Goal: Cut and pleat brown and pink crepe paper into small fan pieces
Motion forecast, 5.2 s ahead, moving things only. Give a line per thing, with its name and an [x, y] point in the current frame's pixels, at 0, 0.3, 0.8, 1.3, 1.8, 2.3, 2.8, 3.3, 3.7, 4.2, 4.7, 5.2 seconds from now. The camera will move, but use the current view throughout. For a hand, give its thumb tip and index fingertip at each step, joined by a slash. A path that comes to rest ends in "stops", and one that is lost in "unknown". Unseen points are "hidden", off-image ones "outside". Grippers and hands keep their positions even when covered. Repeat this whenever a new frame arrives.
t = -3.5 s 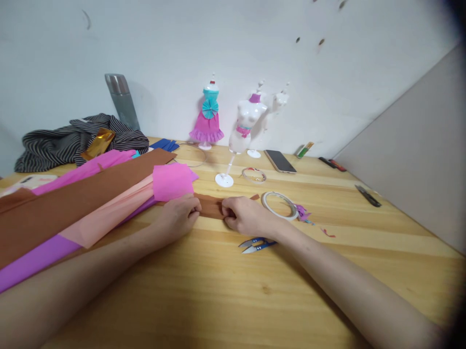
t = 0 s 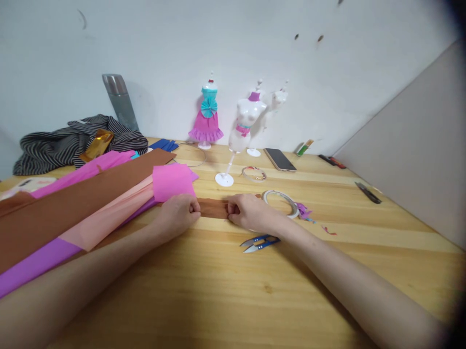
left hand: [193, 213]/[195, 216] [194, 212]/[194, 217] [197, 211]/[196, 217] [196, 212]/[203, 213] [199, 210]/[205, 213] [199, 212]/[203, 218] [208, 212]/[206, 219] [197, 210]/[197, 214] [198, 208]/[198, 211] stops

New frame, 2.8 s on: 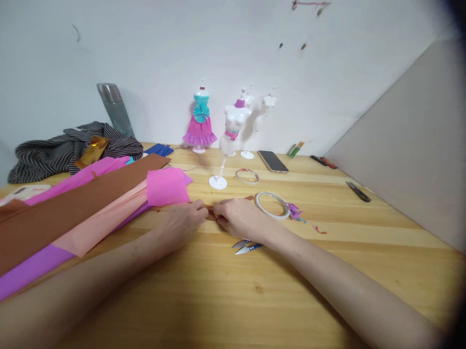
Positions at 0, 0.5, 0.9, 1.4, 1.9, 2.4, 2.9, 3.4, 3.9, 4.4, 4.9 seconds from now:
small brown crepe paper piece: [210, 212] [207, 210] [208, 211] [209, 211] [208, 211] [207, 212] [208, 213] [205, 212] [205, 201] [206, 198] [202, 204]
left hand: [201, 215]/[200, 222] [191, 213]/[191, 217] [192, 211]/[192, 214] [191, 210]/[191, 213] [191, 210]/[191, 212] [189, 210]/[190, 214] [194, 209]/[191, 216] [191, 210]/[188, 218] [186, 203]/[187, 209] [186, 202]/[186, 207] [186, 202]/[183, 209]
right hand: [221, 216]/[221, 221] [226, 216]/[223, 219] [226, 217]/[226, 220] [226, 217]/[230, 222] [227, 218]/[225, 219] [228, 217]/[226, 219] [227, 219]/[223, 218] [228, 222]/[220, 219] [224, 205]/[220, 207] [221, 201]/[221, 203] [219, 202]/[215, 203]

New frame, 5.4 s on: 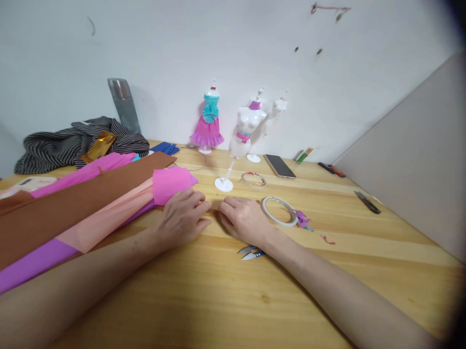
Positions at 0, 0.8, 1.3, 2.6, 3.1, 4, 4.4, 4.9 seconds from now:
left hand: [205, 215]/[205, 208] [201, 209]/[198, 211] [203, 209]/[199, 213] [196, 210]/[194, 217] [194, 213]/[194, 215] [191, 210]/[192, 213] [190, 210]/[194, 210] [191, 210]/[192, 214]
right hand: [221, 210]/[223, 213] [223, 210]/[223, 213] [211, 222]/[216, 212] [219, 214]/[220, 218] [227, 213]/[223, 217] stops

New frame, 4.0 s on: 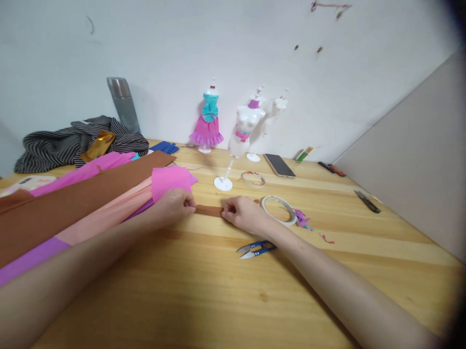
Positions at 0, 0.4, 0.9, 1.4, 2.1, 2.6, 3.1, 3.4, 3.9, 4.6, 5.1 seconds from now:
small brown crepe paper piece: [208, 210] [207, 210] [208, 211] [207, 208] [208, 201] [210, 208] [210, 210] [212, 209] [212, 210] [212, 201] [213, 190]
left hand: [191, 208]/[191, 212] [190, 209]/[193, 209] [190, 208]/[191, 213] [189, 205]/[190, 211] [188, 200]/[187, 204] [210, 215]/[212, 202] [206, 212]/[199, 214] [204, 210]/[198, 216] [204, 210]/[199, 216] [203, 205]/[197, 214] [189, 188]/[193, 178]
right hand: [226, 214]/[228, 218] [225, 214]/[224, 215] [227, 213]/[225, 216] [225, 208]/[224, 208] [231, 201]/[225, 200] [226, 206]/[221, 207] [224, 210]/[217, 211] [222, 209]/[218, 211] [213, 213]/[210, 205] [225, 201]/[225, 206] [232, 196]/[231, 200]

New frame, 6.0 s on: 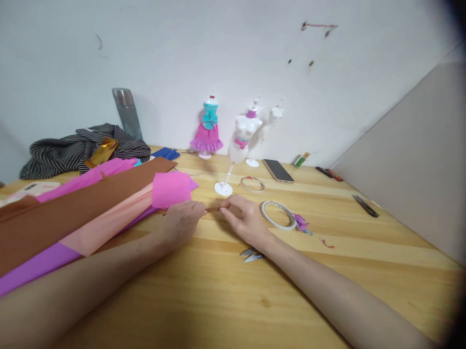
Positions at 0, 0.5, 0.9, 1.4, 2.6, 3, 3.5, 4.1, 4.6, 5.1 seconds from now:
blue thread snips: [253, 255] [253, 255] [253, 255] [253, 255] [227, 219] [217, 208] [212, 213] [211, 215] [210, 215] [215, 211]
left hand: [203, 211]/[199, 219] [202, 206]/[198, 220] [207, 212]/[204, 218] [216, 223]/[227, 205] [208, 206]/[207, 211] [207, 205]/[209, 209] [211, 209]/[211, 212] [212, 210]/[210, 218] [212, 211]/[210, 220] [209, 208]/[207, 217]
right hand: [223, 209]/[221, 213] [228, 200]/[222, 195] [216, 212]/[219, 213] [220, 215]/[217, 218] [215, 223]/[222, 227] [218, 211]/[213, 219] [213, 215]/[211, 224] [212, 217]/[214, 229] [212, 215]/[213, 226] [219, 208]/[218, 218]

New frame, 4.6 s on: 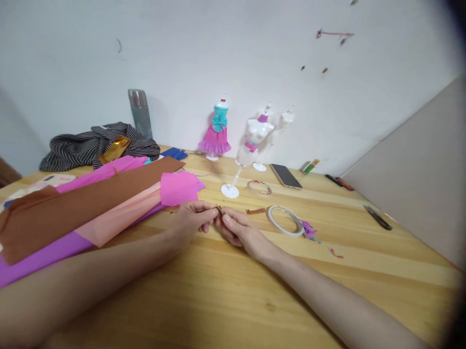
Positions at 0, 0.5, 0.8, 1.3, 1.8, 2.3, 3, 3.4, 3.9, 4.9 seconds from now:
small brown crepe paper piece: [218, 210] [216, 211] [221, 218] [215, 225] [204, 210] [224, 212] [231, 221] [236, 222] [238, 214] [227, 204]
blue thread snips: [222, 213] [227, 209] [250, 201] [232, 214] [228, 209] hidden hidden hidden hidden [246, 222]
left hand: [220, 210]/[217, 220] [217, 208]/[215, 216] [202, 188]/[212, 206] [201, 189]/[213, 219] [207, 198]/[213, 210] [237, 283]/[228, 247] [233, 307]/[234, 265] [231, 310]/[237, 270] [228, 255]/[242, 235] [222, 215]/[228, 206]
right hand: [221, 215]/[221, 225] [227, 208]/[226, 218] [238, 199]/[237, 198] [219, 222]/[217, 223] [233, 212]/[229, 210] [227, 214]/[226, 220] [238, 237]/[215, 222] [235, 238]/[231, 235] [229, 218]/[228, 217] [233, 209]/[229, 207]

